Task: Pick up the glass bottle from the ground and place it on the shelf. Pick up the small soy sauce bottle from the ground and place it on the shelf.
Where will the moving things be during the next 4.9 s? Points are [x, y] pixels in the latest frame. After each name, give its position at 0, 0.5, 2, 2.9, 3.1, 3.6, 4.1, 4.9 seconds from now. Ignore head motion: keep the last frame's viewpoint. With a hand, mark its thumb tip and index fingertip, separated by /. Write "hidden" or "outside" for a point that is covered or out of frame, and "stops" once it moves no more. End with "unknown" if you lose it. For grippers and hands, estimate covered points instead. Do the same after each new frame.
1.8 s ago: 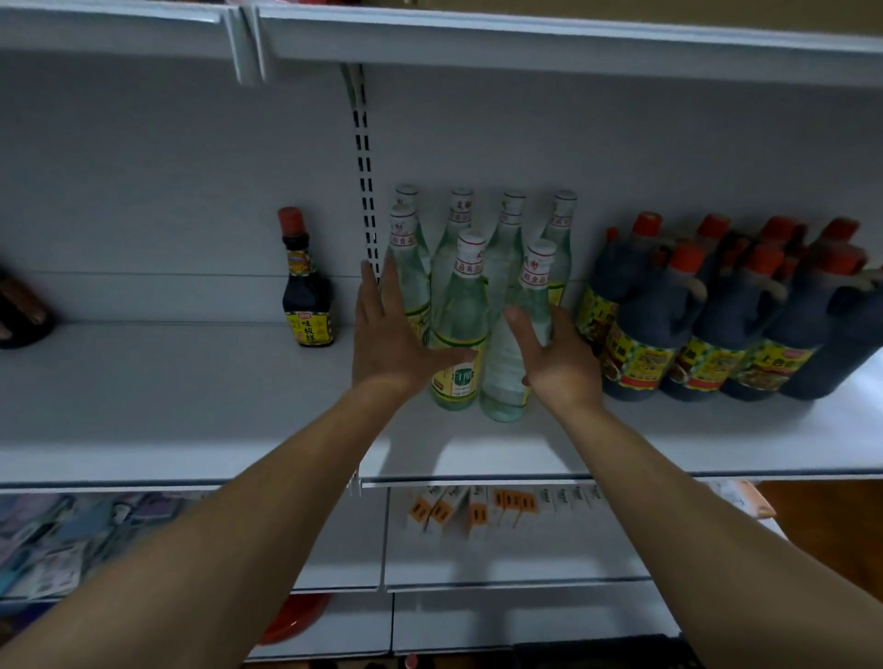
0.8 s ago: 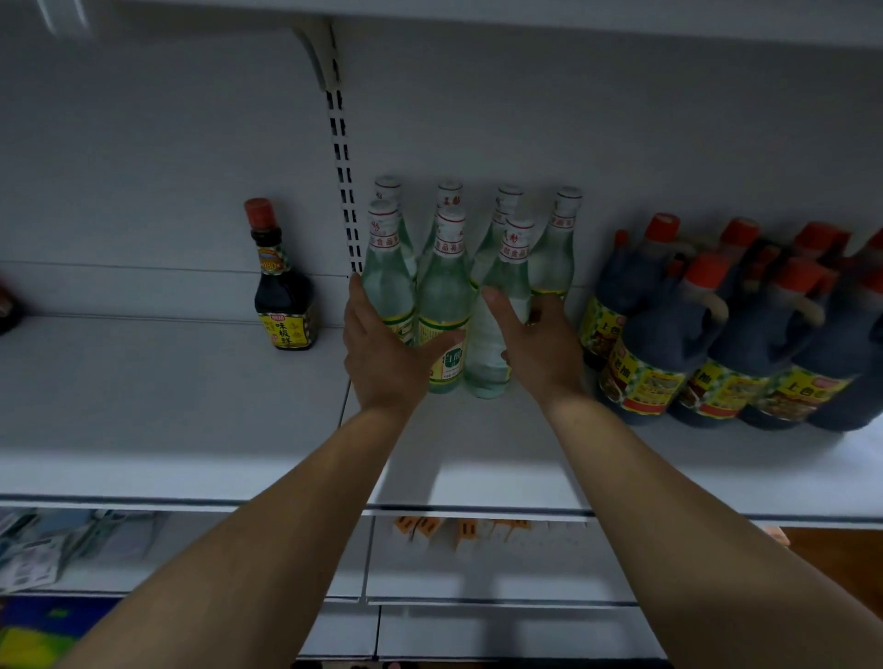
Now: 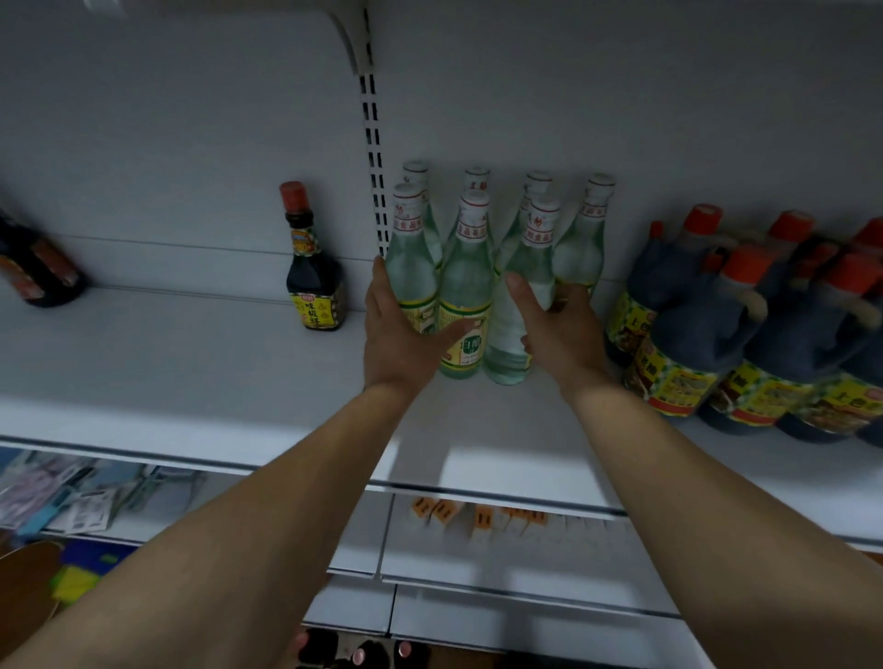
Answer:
clear glass bottle with yellow label: hidden hidden outside outside outside outside outside [366, 492]
small red-capped soy sauce bottle: hidden hidden outside outside outside outside outside [297, 442]
left hand: [471, 320]/[378, 259] [413, 349]/[382, 316] outside outside outside outside [250, 667]/[258, 638] [282, 384]/[288, 368]
right hand: [507, 273]/[531, 288] [480, 324]/[530, 317] outside outside outside outside [303, 665]/outside [387, 376]/[412, 386]

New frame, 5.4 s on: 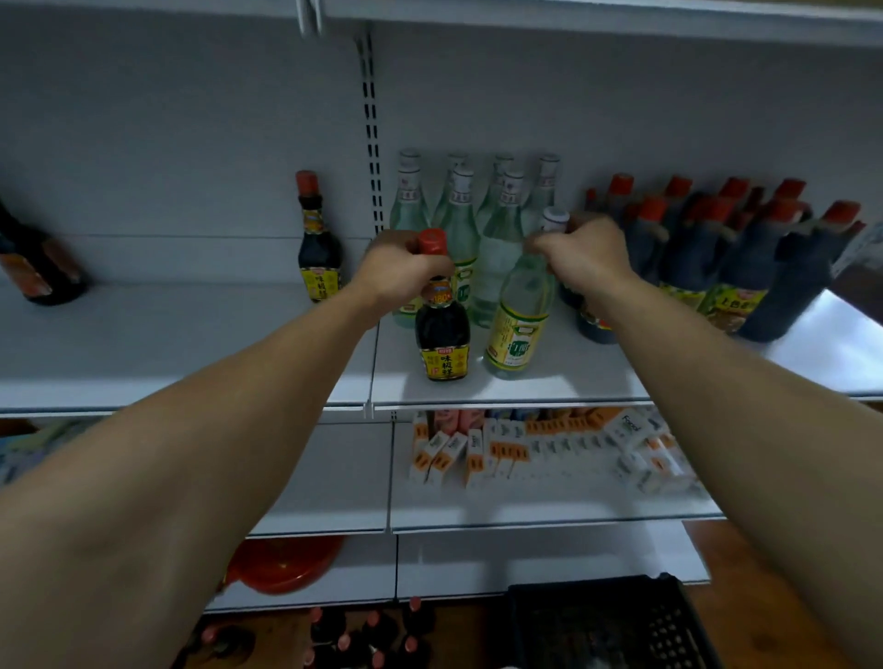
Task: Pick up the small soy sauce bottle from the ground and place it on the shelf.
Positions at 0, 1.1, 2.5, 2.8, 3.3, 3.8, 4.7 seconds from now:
clear glass bottle with yellow label: [524, 303] [544, 272] [547, 263] stops
small red-capped soy sauce bottle: [319, 248] [319, 248] [319, 248] [319, 248] [314, 243] [296, 252] [308, 254]
small red-capped soy sauce bottle: [441, 317] [453, 321] [466, 321] [450, 322] [400, 310] [361, 272] [363, 259]
left hand: [452, 269]/[442, 270] [473, 306]/[469, 282] [396, 272]/[382, 255] [321, 257]/[286, 227] [325, 253]/[318, 235] [297, 259]/[284, 234] [292, 252]/[275, 237]
right hand: [524, 241]/[533, 242] [546, 245]/[560, 242] [451, 322]/[475, 298] [421, 328]/[445, 299] [359, 312]/[380, 286] [319, 273]/[344, 255] [322, 255]/[362, 249]

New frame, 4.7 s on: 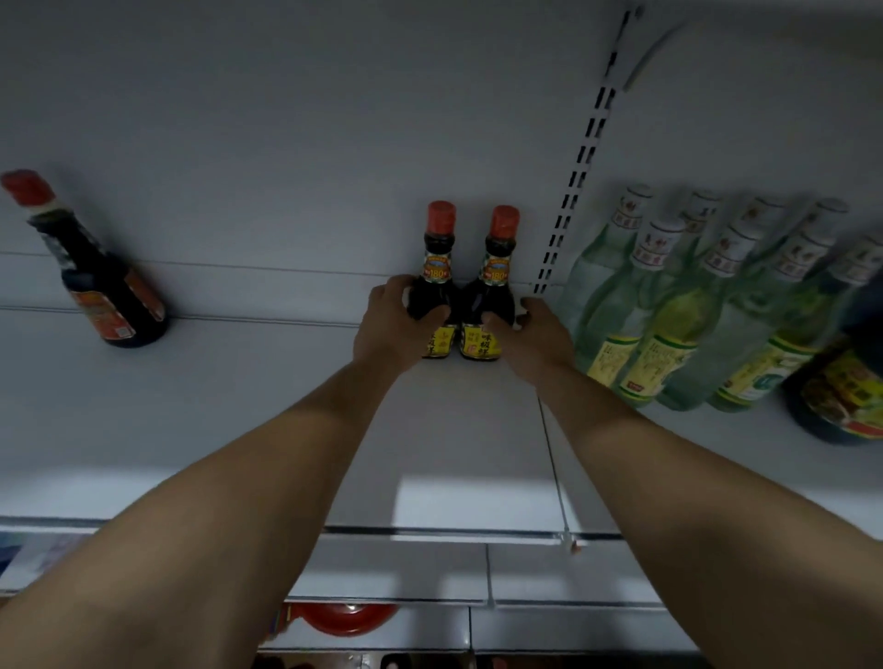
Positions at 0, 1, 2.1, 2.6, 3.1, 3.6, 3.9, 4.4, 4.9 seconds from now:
small red-capped soy sauce bottle: hidden outside outside outside outside outside outside outside [390, 614]
small red-capped soy sauce bottle: hidden outside outside outside outside outside outside outside [520, 606]
left hand: [446, 305]/[415, 279] [545, 631]/[495, 600] outside outside outside outside outside outside [405, 483]/[408, 457]
right hand: [482, 310]/[519, 297] [514, 543]/[519, 487] outside outside outside outside outside outside [519, 484]/[537, 463]

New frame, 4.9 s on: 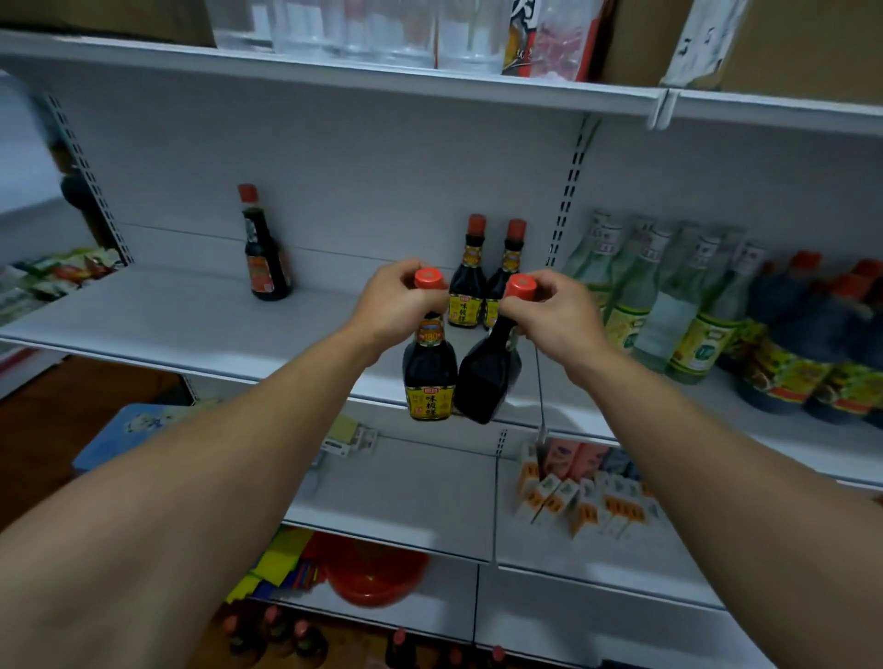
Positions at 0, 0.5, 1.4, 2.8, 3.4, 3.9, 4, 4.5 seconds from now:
small red-capped soy sauce bottle: [429, 356] [440, 330] [423, 288] [419, 272] [420, 268] [419, 266] [421, 265] [417, 271]
small red-capped soy sauce bottle: [491, 361] [507, 337] [525, 313] [535, 289] stops
left hand: [442, 305]/[445, 292] [452, 287]/[447, 267] [431, 275]/[422, 258] [423, 266]/[419, 257] [424, 261]/[413, 251] [423, 271]/[401, 269] [423, 276]/[409, 278] [443, 366]/[440, 377]
right hand: [496, 303]/[505, 294] [501, 285]/[509, 280] [515, 286]/[539, 300] [527, 277]/[542, 280] [524, 276]/[546, 275] [530, 284]/[535, 278] [530, 282]/[534, 282] [482, 315]/[487, 307]

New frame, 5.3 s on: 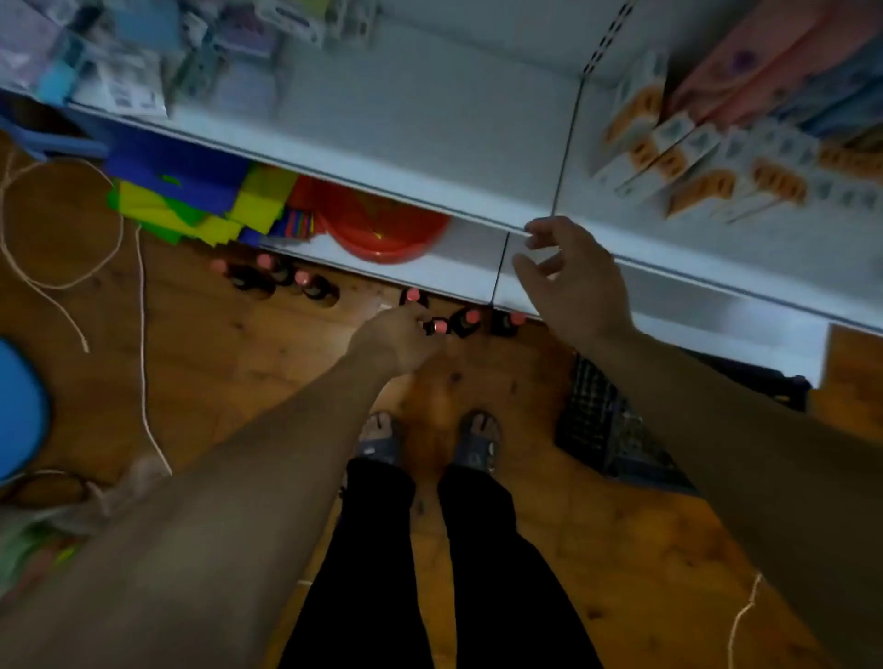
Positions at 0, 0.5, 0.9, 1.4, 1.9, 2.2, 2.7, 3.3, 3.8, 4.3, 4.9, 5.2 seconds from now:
small red-capped soy sauce bottle: [466, 321] [466, 321] [478, 317] [479, 330] [504, 319] [533, 285] hidden hidden hidden hidden hidden hidden
small red-capped soy sauce bottle: [506, 323] [506, 323] [506, 323] [509, 336] [544, 333] [615, 311] hidden hidden hidden hidden hidden hidden
left hand: [450, 338]/[435, 330] [469, 336]/[461, 313] [474, 324]/[473, 313] [479, 334]/[483, 323] [503, 321]/[516, 305] [563, 250]/[588, 229] unknown
right hand: [518, 256]/[528, 229] [505, 330]/[511, 315] [504, 324]/[514, 310] [515, 334]/[517, 325] [557, 325]/[561, 310] [647, 275]/[655, 249] unknown

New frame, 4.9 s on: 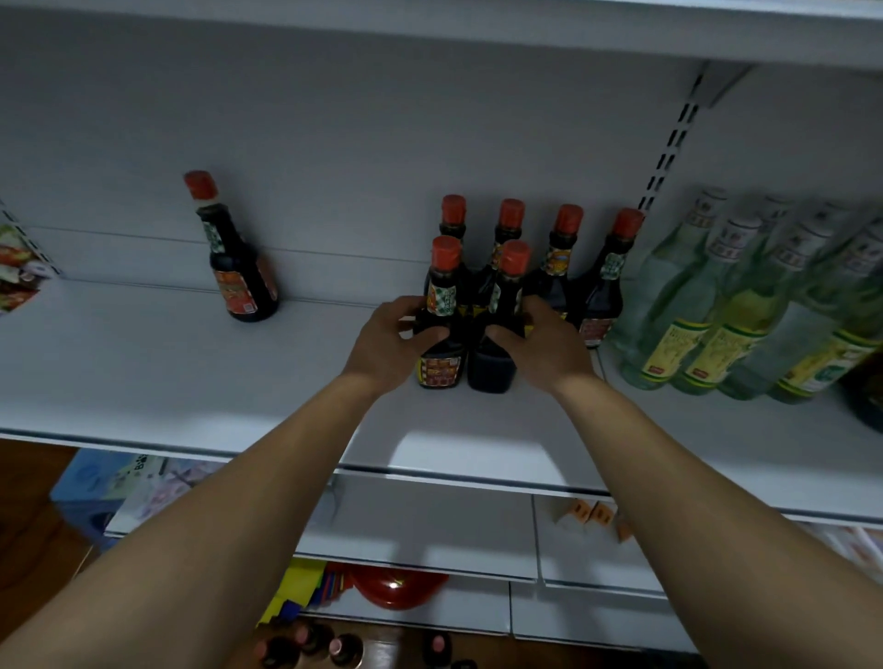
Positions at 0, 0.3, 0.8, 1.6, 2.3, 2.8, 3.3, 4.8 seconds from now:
small red-capped soy sauce bottle: [440, 320] [439, 313] [439, 304] [439, 303] [439, 301] [439, 301] hidden hidden
small red-capped soy sauce bottle: [497, 326] [493, 318] [493, 309] [492, 308] [492, 326] [514, 367] hidden hidden
left hand: [443, 328]/[431, 307] [439, 321]/[431, 299] [440, 313]/[432, 289] [443, 314]/[429, 295] [462, 375]/[444, 385] [447, 575]/[418, 587] outside outside
right hand: [489, 322]/[506, 304] [485, 319]/[501, 303] [486, 311]/[502, 299] [487, 309]/[505, 305] [496, 330]/[517, 306] [437, 498]/[443, 456] [433, 625]/[437, 593] outside

